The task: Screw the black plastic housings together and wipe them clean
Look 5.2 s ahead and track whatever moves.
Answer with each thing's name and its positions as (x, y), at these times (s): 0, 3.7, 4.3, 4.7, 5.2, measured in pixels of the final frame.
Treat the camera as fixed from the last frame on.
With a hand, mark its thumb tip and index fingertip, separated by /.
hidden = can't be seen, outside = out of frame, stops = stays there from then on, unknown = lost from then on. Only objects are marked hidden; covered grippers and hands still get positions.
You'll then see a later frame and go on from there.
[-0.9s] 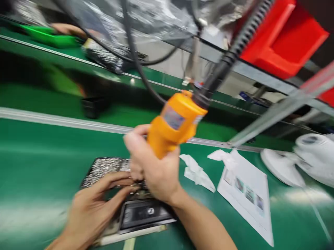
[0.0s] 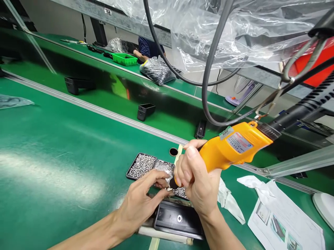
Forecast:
orange electric screwdriver: (225, 149) (197, 125) (220, 126) (241, 191) (231, 193)
black plastic housing: (179, 219) (177, 207) (177, 222) stops
left hand: (167, 187)/(169, 179) (181, 220)/(182, 188) (170, 240)/(179, 204) (168, 239)/(176, 208) (168, 240)/(176, 208)
right hand: (190, 145)/(187, 152) (180, 121)/(184, 126) (197, 121)/(199, 126) (212, 177)/(206, 178) (204, 181)/(198, 185)

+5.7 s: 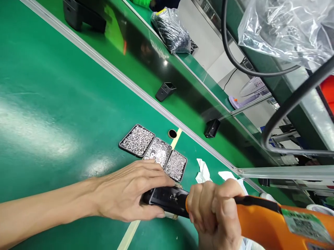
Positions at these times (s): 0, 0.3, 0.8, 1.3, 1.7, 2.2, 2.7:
orange electric screwdriver: (261, 221) (292, 236) (222, 126) (216, 99) stops
black plastic housing: (167, 199) (167, 198) (173, 199) (164, 151) (164, 157) stops
crumpled white cloth: (203, 172) (203, 172) (203, 172) (206, 177) (187, 169) (179, 168) (195, 174)
left hand: (160, 214)/(176, 190) (159, 210)/(175, 189) (168, 212)/(183, 193) (169, 144)/(169, 144) (166, 147)/(170, 147) (165, 145)/(171, 147) (165, 143)/(170, 146)
right hand: (224, 192)/(219, 212) (220, 197)/(218, 216) (219, 135)/(226, 123) (213, 184)/(204, 180) (176, 176)/(177, 157) (173, 177)/(166, 169) (193, 172)/(189, 169)

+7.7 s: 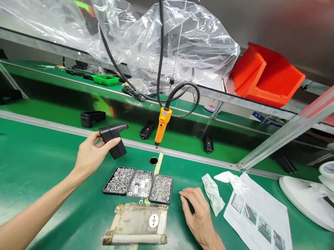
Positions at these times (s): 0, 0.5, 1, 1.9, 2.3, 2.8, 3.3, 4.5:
black plastic housing: (114, 140) (122, 162) (125, 164) (126, 163) (127, 171) (162, 204) (153, 219) (154, 220)
left hand: (121, 139)/(114, 133) (124, 169)/(117, 159) (127, 174)/(118, 163) (128, 174)/(119, 163) (129, 177)/(124, 160) (154, 214)/(164, 184) (142, 228)/(151, 202) (143, 182)/(143, 185)
right hand: (185, 197)/(181, 193) (165, 184)/(162, 186) (160, 216)/(156, 218) (161, 219)/(155, 217) (170, 206)/(163, 204) (172, 214)/(176, 190) (169, 230)/(168, 206) (191, 200)/(180, 193)

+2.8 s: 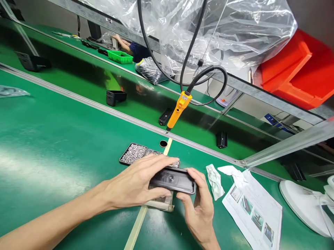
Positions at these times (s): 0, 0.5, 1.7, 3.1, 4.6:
black plastic housing: (173, 181) (162, 192) (162, 193) (162, 192) hidden
left hand: (167, 187)/(178, 164) (153, 197)/(163, 177) (154, 160)/(152, 163) (150, 200)/(161, 191) unknown
right hand: (182, 190)/(189, 171) (176, 203)/(178, 183) (196, 183)/(186, 176) (188, 177)/(183, 175) unknown

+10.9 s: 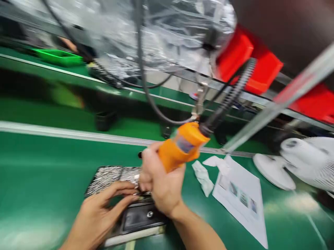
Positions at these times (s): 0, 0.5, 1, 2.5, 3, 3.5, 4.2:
orange electric screwdriver: (176, 149) (169, 153) (168, 154) (148, 128) (150, 126) (163, 120) (174, 171)
right hand: (141, 147)/(143, 158) (139, 150)/(145, 159) (132, 155)/(139, 163) (132, 126)/(139, 131) (134, 122)/(140, 128) (145, 117)/(152, 123) (149, 171)/(149, 176)

